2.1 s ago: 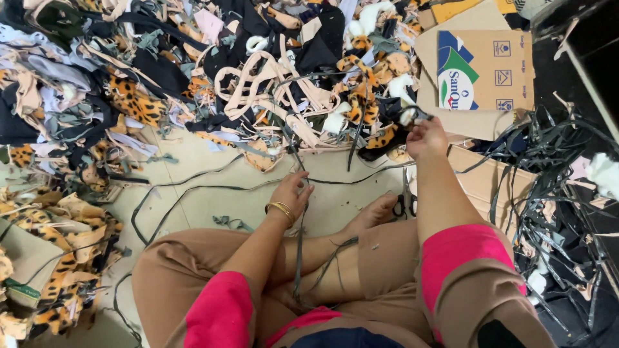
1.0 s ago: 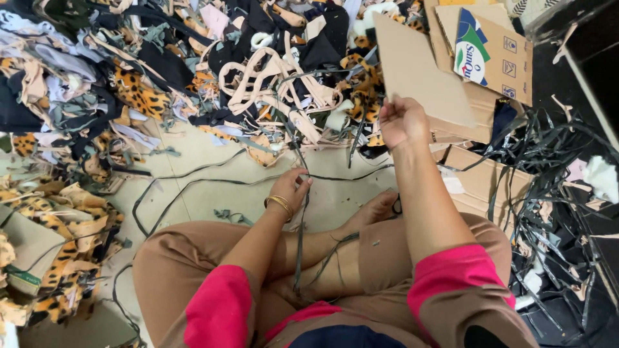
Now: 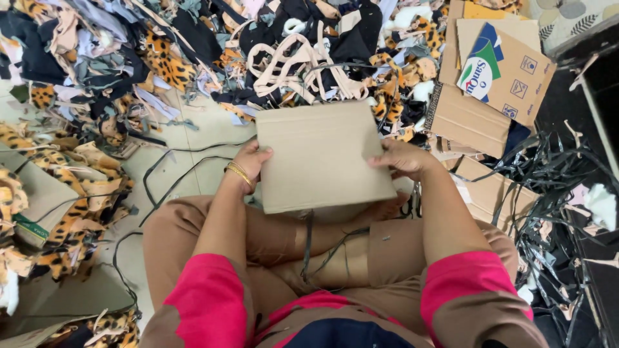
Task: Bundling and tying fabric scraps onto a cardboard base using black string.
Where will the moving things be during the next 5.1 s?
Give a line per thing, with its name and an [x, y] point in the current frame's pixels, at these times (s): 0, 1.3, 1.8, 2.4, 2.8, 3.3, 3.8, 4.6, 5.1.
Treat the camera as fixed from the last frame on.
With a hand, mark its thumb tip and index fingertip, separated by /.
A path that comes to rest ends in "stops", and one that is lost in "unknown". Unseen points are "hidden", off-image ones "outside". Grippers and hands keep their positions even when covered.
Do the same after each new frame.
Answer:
plain brown cardboard sheet: [322, 156] [311, 161] [309, 163] [315, 163] stops
black fabric scrap: [360, 35] [360, 35] [360, 35] [360, 35] [360, 35] [360, 35] [360, 35] [360, 35] [359, 20]
long black string: [309, 222] [309, 222] [297, 155] [365, 133] [319, 93] [314, 87] [317, 96] [308, 231] [308, 231]
left hand: [272, 150]/[275, 144] [277, 167]/[257, 133] [297, 185]/[301, 155] [296, 194]/[307, 162] [297, 193]/[308, 161] [290, 186]/[304, 161] [305, 170]/[304, 157] [305, 148]/[298, 129] [306, 147]/[295, 125]
right hand: [367, 169]/[369, 159] [353, 152]/[373, 124] [345, 172]/[353, 168] [416, 101]/[399, 96] [339, 109]/[350, 94] [357, 53]/[349, 50] [323, 110]/[324, 104] [355, 56]/[360, 43] [369, 9]/[372, 17]

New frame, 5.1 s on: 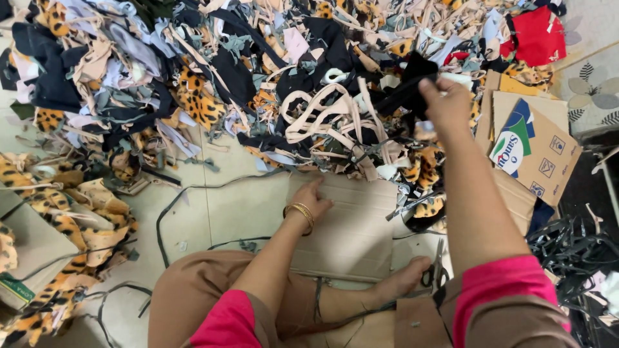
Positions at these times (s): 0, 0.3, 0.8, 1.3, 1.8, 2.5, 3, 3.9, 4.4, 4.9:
black fabric scrap: [408, 87] [431, 77] [383, 219] [345, 205] [347, 206] [353, 204] [348, 202] [348, 206] stops
black-handled scissors: [436, 268] [436, 268] [436, 268] [436, 268] [448, 272] [458, 261] [359, 268] [386, 248] [375, 236] [372, 239]
left hand: [331, 203]/[321, 177] [334, 200]/[322, 178] [322, 173]/[349, 199] [341, 216]/[332, 188] [340, 205]/[328, 205] [347, 221]/[359, 189] [342, 217]/[341, 196] [345, 214]/[347, 197] [346, 220]/[352, 196] [349, 225]/[359, 196]
right hand: [424, 82]/[424, 89] [466, 63]/[464, 60] [397, 220]/[383, 190] [454, 266]/[462, 269] [438, 279]/[451, 281] [464, 264]/[454, 247] [367, 262]/[366, 256] [393, 264]/[383, 239] [375, 246]/[373, 229] [367, 249]/[367, 233]

